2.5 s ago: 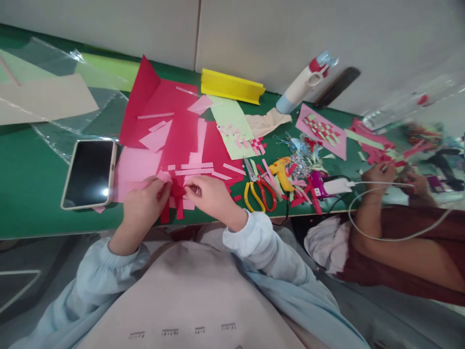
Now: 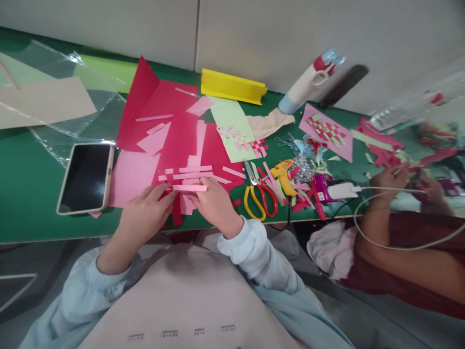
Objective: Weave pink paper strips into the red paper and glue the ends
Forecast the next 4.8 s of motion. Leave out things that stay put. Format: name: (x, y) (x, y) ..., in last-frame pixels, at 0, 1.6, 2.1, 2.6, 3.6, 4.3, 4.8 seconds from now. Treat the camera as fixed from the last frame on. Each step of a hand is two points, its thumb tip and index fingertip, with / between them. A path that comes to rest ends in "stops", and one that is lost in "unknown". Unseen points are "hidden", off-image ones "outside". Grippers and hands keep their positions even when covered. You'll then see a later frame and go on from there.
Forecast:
pink paper strip: (190, 188) (185, 186) (184, 191) (184, 185) (183, 178) stops
left hand: (170, 201)/(176, 194) (172, 209)/(174, 200) (171, 208)/(173, 201) (172, 202)/(173, 192) (179, 194)/(172, 195) (176, 191)/(169, 200) (176, 190)/(169, 199)
right hand: (189, 196)/(192, 193) (188, 188)/(188, 190) (190, 188)/(188, 194) (192, 188)/(185, 190) (186, 193)/(185, 192) (175, 223)/(179, 216) (192, 191)/(192, 198)

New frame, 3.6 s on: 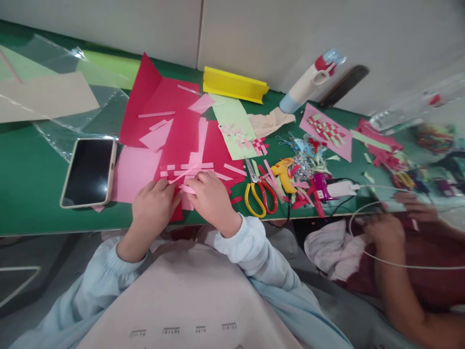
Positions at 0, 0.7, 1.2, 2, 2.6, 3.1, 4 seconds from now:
pink paper strip: (185, 174) (184, 175) (184, 174) (183, 173) (176, 194) (177, 189) (179, 182)
left hand: (181, 190)/(174, 191) (178, 186)/(171, 196) (178, 186)/(171, 195) (179, 190)/(173, 191) (167, 193)/(168, 195) (169, 193)/(169, 178) (177, 214)/(184, 203)
right hand: (188, 189)/(186, 188) (177, 219)/(181, 212) (193, 188)/(193, 194) (193, 151)/(193, 158) (187, 196)/(188, 202) (183, 211)/(184, 212) (185, 184)/(188, 182)

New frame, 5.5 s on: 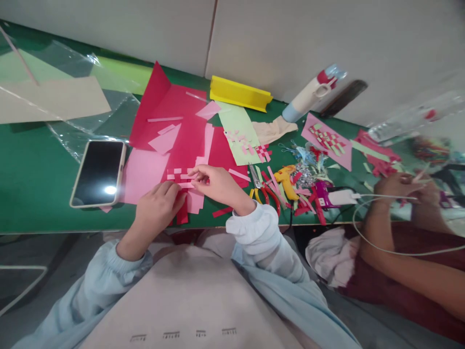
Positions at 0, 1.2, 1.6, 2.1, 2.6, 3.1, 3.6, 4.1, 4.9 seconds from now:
pink paper strip: (186, 185) (198, 183) hidden hidden hidden hidden hidden hidden hidden
left hand: (183, 194)/(178, 192) (179, 187)/(174, 192) (182, 189)/(177, 190) (182, 197)/(184, 191) (168, 206)/(175, 200) (163, 195)/(166, 186) (167, 192)/(166, 178) (166, 182)/(171, 162) (171, 193)/(173, 166)
right hand: (193, 183)/(187, 178) (190, 201)/(193, 204) (204, 158)/(204, 160) (192, 168)/(191, 169) (182, 201)/(189, 203) (185, 189)/(184, 190) (184, 187)/(183, 190) (186, 186)/(183, 188) (182, 185)/(189, 192)

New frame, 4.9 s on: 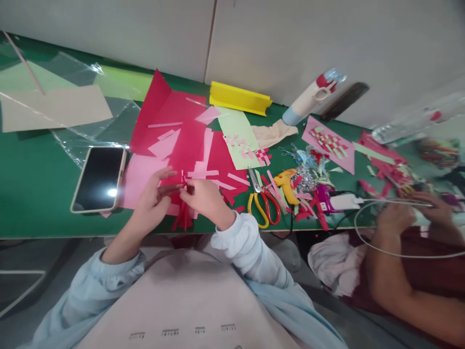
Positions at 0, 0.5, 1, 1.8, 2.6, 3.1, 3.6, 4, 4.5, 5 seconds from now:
red and pink woven paper piece: (182, 196) (205, 188) (209, 182) (190, 188) stops
left hand: (170, 199)/(172, 172) (192, 192)/(191, 182) (191, 179)/(187, 166) (158, 194)/(158, 182) (191, 219)/(198, 208) (187, 196)/(189, 184) (189, 190)/(190, 178) (194, 186)/(190, 176) (180, 196)/(179, 188) (184, 200)/(184, 192)
right hand: (180, 190)/(188, 197) (208, 182)/(221, 191) (219, 176)/(220, 185) (199, 184)/(207, 193) (204, 201)/(202, 189) (198, 199)/(202, 178) (198, 198)/(202, 179) (201, 199)/(202, 179) (200, 195)/(200, 182) (197, 196)/(199, 190)

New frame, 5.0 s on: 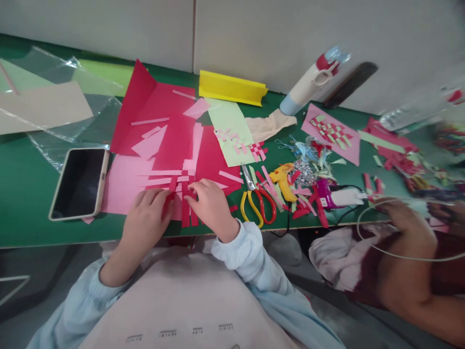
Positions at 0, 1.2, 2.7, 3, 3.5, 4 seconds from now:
left hand: (171, 202)/(171, 193) (171, 205)/(167, 195) (143, 200)/(142, 192) (141, 199)/(140, 191) (145, 198)/(142, 198) (151, 196)/(151, 193)
right hand: (185, 196)/(188, 190) (178, 191)/(178, 191) (175, 193)/(179, 192) (176, 193)/(180, 191) (175, 197)/(180, 193) (166, 200)/(171, 198)

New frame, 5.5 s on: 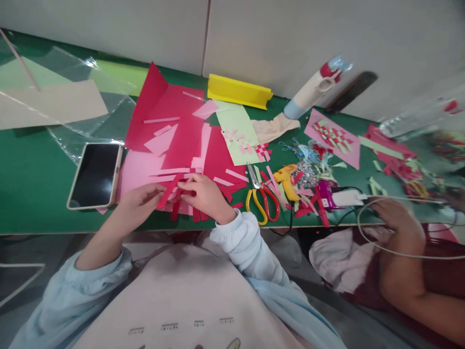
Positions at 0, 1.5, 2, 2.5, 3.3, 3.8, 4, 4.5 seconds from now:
pink paper strip: hidden (169, 191) (171, 191) (177, 189) (176, 189) (179, 188) (180, 188) (171, 189)
left hand: (169, 195)/(171, 196) (177, 209)/(168, 222) (175, 209)/(179, 200) (175, 197)/(178, 181) (178, 195)/(182, 171) (184, 195)/(185, 167) (187, 193)/(184, 167) (173, 216)/(187, 212)
right hand: (180, 195)/(175, 186) (183, 192)/(181, 177) (192, 190)/(195, 180) (194, 190)/(195, 173) stops

